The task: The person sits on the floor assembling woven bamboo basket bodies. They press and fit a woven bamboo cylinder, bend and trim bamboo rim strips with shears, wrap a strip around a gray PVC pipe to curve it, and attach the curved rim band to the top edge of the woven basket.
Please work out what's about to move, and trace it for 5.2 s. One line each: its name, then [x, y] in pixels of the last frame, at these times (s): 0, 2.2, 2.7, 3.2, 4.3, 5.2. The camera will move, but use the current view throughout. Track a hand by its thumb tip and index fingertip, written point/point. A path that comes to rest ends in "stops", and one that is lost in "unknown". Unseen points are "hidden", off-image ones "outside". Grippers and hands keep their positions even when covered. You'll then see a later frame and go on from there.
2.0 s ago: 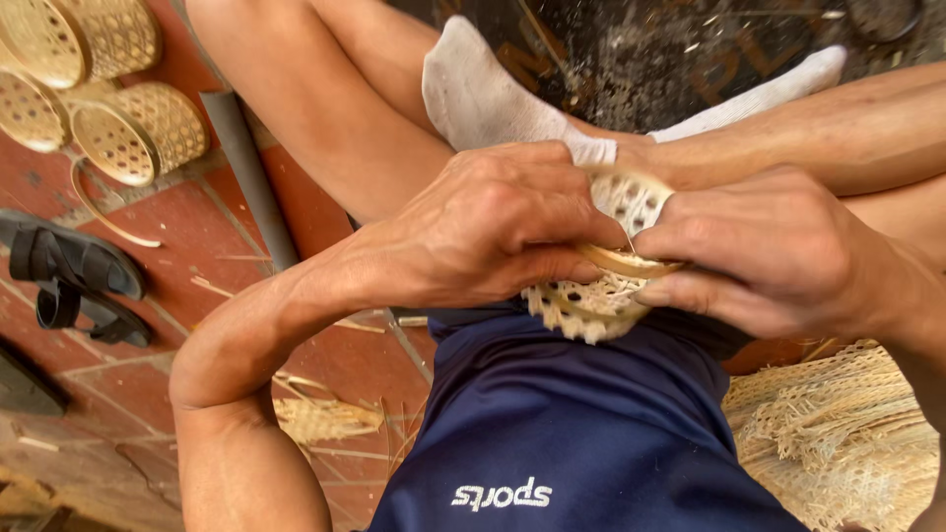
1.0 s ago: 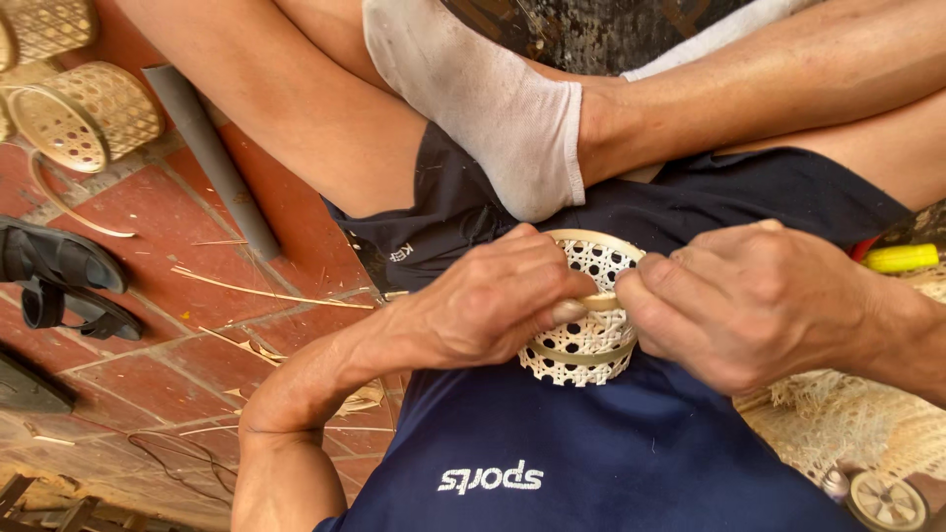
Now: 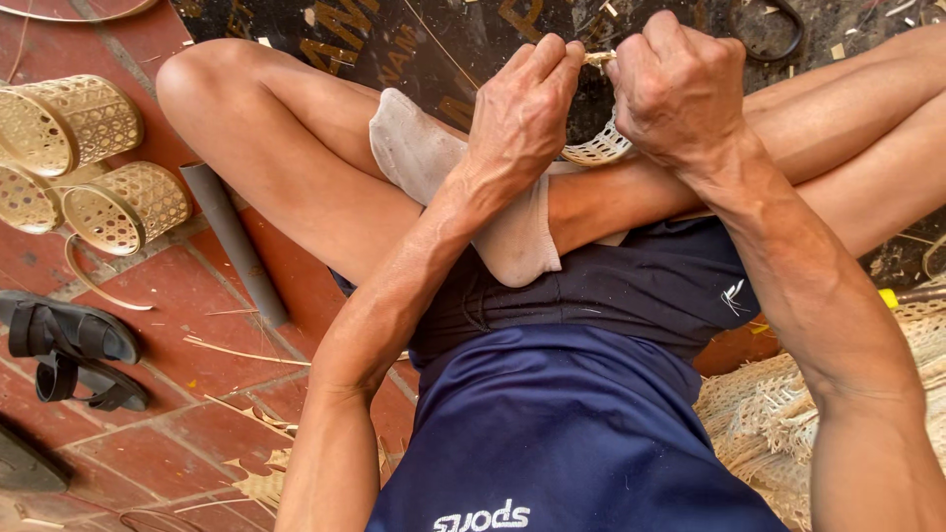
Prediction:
woven bamboo cylinder: [594, 111] [620, 89] [622, 150] [622, 150] [622, 111] [629, 113]
left hand: [561, 85]/[576, 48] [602, 33]/[605, 19] [615, 97]/[614, 92] [610, 99]/[610, 95] [589, 85]/[580, 60] [573, 90]/[581, 67]
right hand: [625, 65]/[645, 76] [649, 46]/[664, 36] [637, 130]/[658, 109] [635, 126]/[655, 117] [646, 96]/[664, 81] [652, 125]/[671, 101]

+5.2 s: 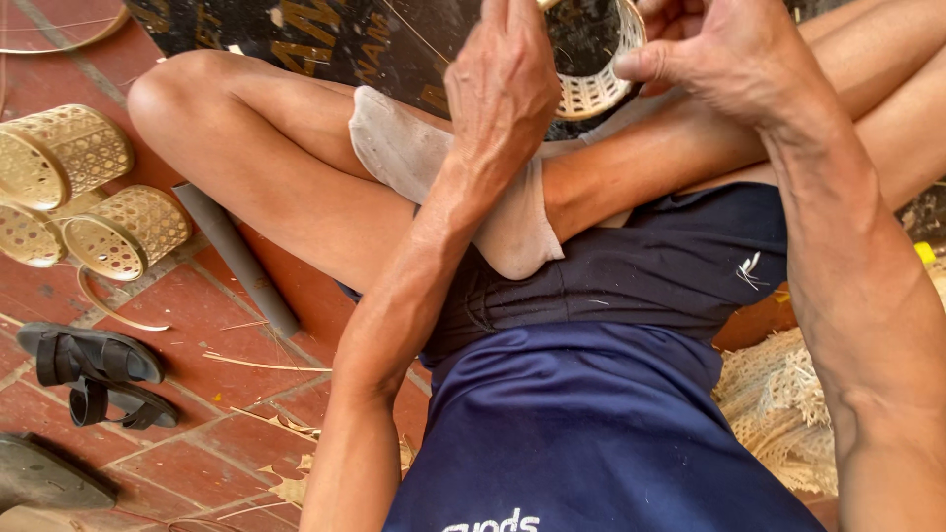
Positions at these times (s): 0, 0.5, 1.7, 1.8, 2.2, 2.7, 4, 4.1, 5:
woven bamboo cylinder: [591, 56] [596, 88] [466, 186] [461, 189] [465, 188] [430, 175] [378, 215] [372, 218] [348, 165]
left hand: [526, 39]/[530, 11] [542, 56]/[542, 48] [480, 257]/[461, 248] [477, 258]/[464, 250] [490, 259]/[476, 260] [430, 257]/[394, 248] [336, 246]/[328, 209] [327, 245]/[313, 191] [284, 113]/[288, 92]
right hand: [618, 65]/[637, 33] [617, 73]/[640, 60] [522, 240]/[504, 230] [517, 233]/[501, 232] [526, 233]/[511, 230] [500, 195]/[527, 183] [405, 161]/[398, 150] [396, 167]/[384, 152] [310, 85]/[327, 79]

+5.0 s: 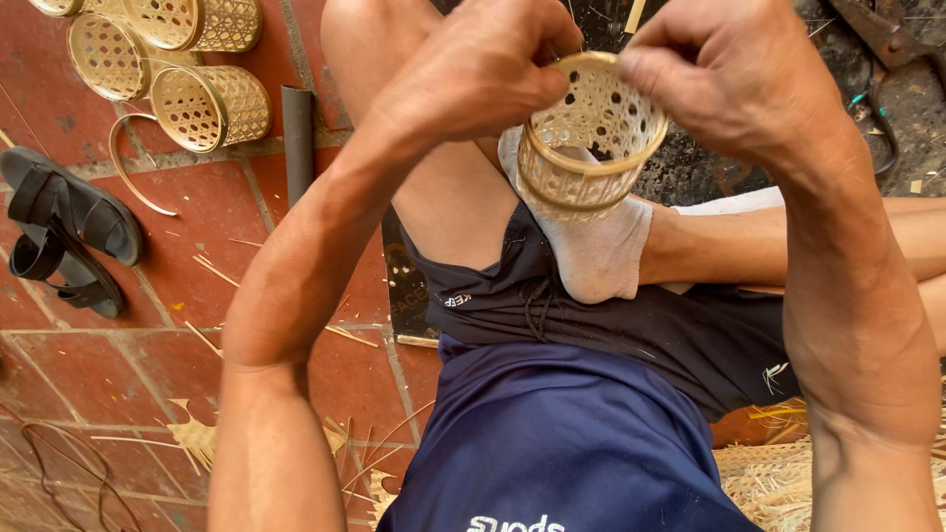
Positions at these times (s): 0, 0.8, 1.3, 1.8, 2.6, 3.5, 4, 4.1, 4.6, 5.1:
woven bamboo cylinder: [588, 136] [675, 194] [788, 168] [781, 64] [797, 61] [767, 86] [774, 94] [786, 94] [801, 90] [781, 88]
left hand: [564, 70]/[571, 56] [622, 257]/[645, 114] [704, 197]/[722, 128] [752, 50]/[742, 38] [739, 91]/[711, 40] [780, 22]/[797, 9] [798, 25]/[783, 25] [799, 21]/[792, 19] [819, 39]/[806, 1] [747, 90]/[744, 33]
right hand: [627, 59]/[630, 61] [770, 92]/[732, 96] [903, 141]/[860, 124] [857, 51]/[822, 57] [875, 47]/[874, 65] [822, 56]/[821, 45] unknown

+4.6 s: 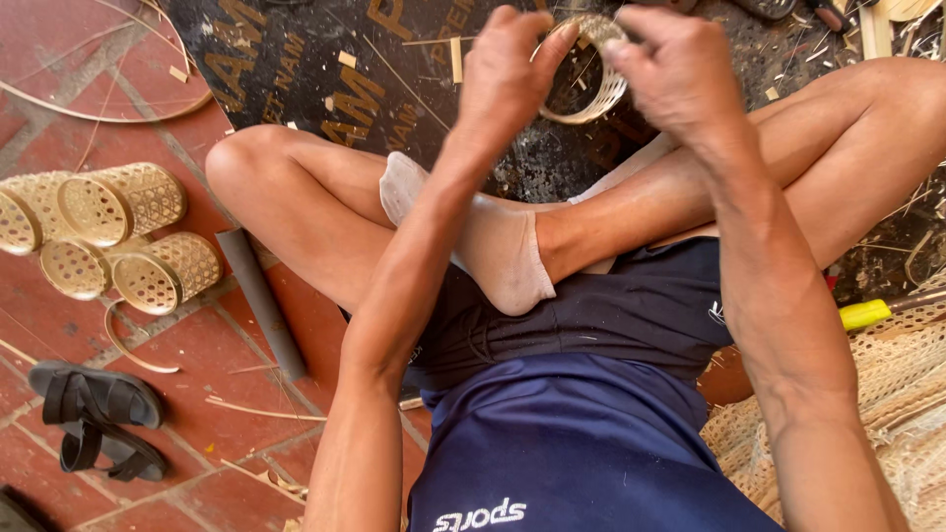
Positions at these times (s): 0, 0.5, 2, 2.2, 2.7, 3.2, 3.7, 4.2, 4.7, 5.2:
woven bamboo cylinder: [581, 69] [574, 73] [575, 32] [579, 27] [576, 42] [576, 46] [569, 51] [529, 54] stops
left hand: [568, 29]/[541, 7] [545, 87]/[526, 43] [546, 34]/[535, 24] [538, 34]/[530, 24] [541, 36]/[522, 27] [551, 1]/outside [539, 67]/[525, 43] [446, 49]/[444, 38] [399, 63]/[404, 85] [443, 56]/[444, 79]
right hand: [614, 45]/[620, 31] [606, 87]/[609, 61] outside [627, 8]/[638, 19] [614, 15]/[634, 8] outside [610, 52]/[611, 30] outside outside outside

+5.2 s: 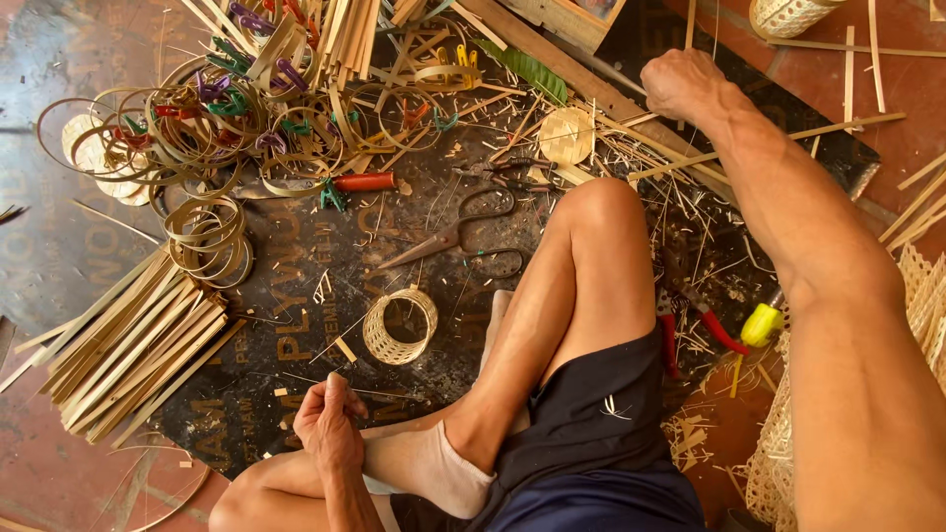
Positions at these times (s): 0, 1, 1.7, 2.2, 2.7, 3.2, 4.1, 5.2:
short bamboo strip: [621, 78] [741, 124] [589, 27] outside outside stops
short bamboo strip: hidden [586, 105] [586, 105] [586, 105] [586, 105] [560, 85] [786, 169] [580, 87]
left hand: [331, 378]/[341, 387] [331, 395]/[341, 399] [341, 367]/[352, 373] [339, 365]/[344, 370] [333, 372]/[340, 372] [326, 389]/[332, 389] [342, 390]/[347, 394] [335, 142]/[329, 145]
right hand: [662, 94]/[666, 96] [733, 88]/[727, 89] [595, 20]/[594, 28] outside [584, 8]/[590, 11] [609, 94]/[605, 92] [747, 178]/[739, 185] [553, 99]/[540, 97]

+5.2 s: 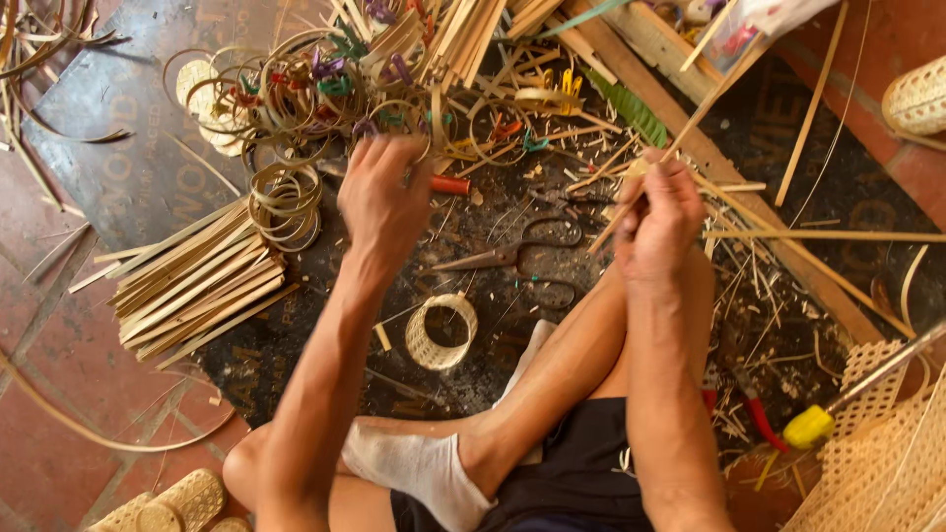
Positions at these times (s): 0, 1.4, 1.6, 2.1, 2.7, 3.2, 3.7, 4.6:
short bamboo strip: [680, 143] [511, 271] [468, 371] stops
long bamboo strip: hidden [344, 310] [415, 373] [447, 410] outside outside outside outside
red-handled knife: [436, 183] [436, 183] [436, 183] [422, 194] [405, 208] [553, 355] [523, 498] outside
left hand: [427, 160]/[421, 162] outside outside outside outside outside outside outside
right hand: [657, 168]/[644, 163] [513, 279]/[508, 274] [508, 331]/[505, 300] [678, 406]/[625, 384] [409, 233]/[406, 217] [596, 453]/[586, 401] outside/[484, 493] outside

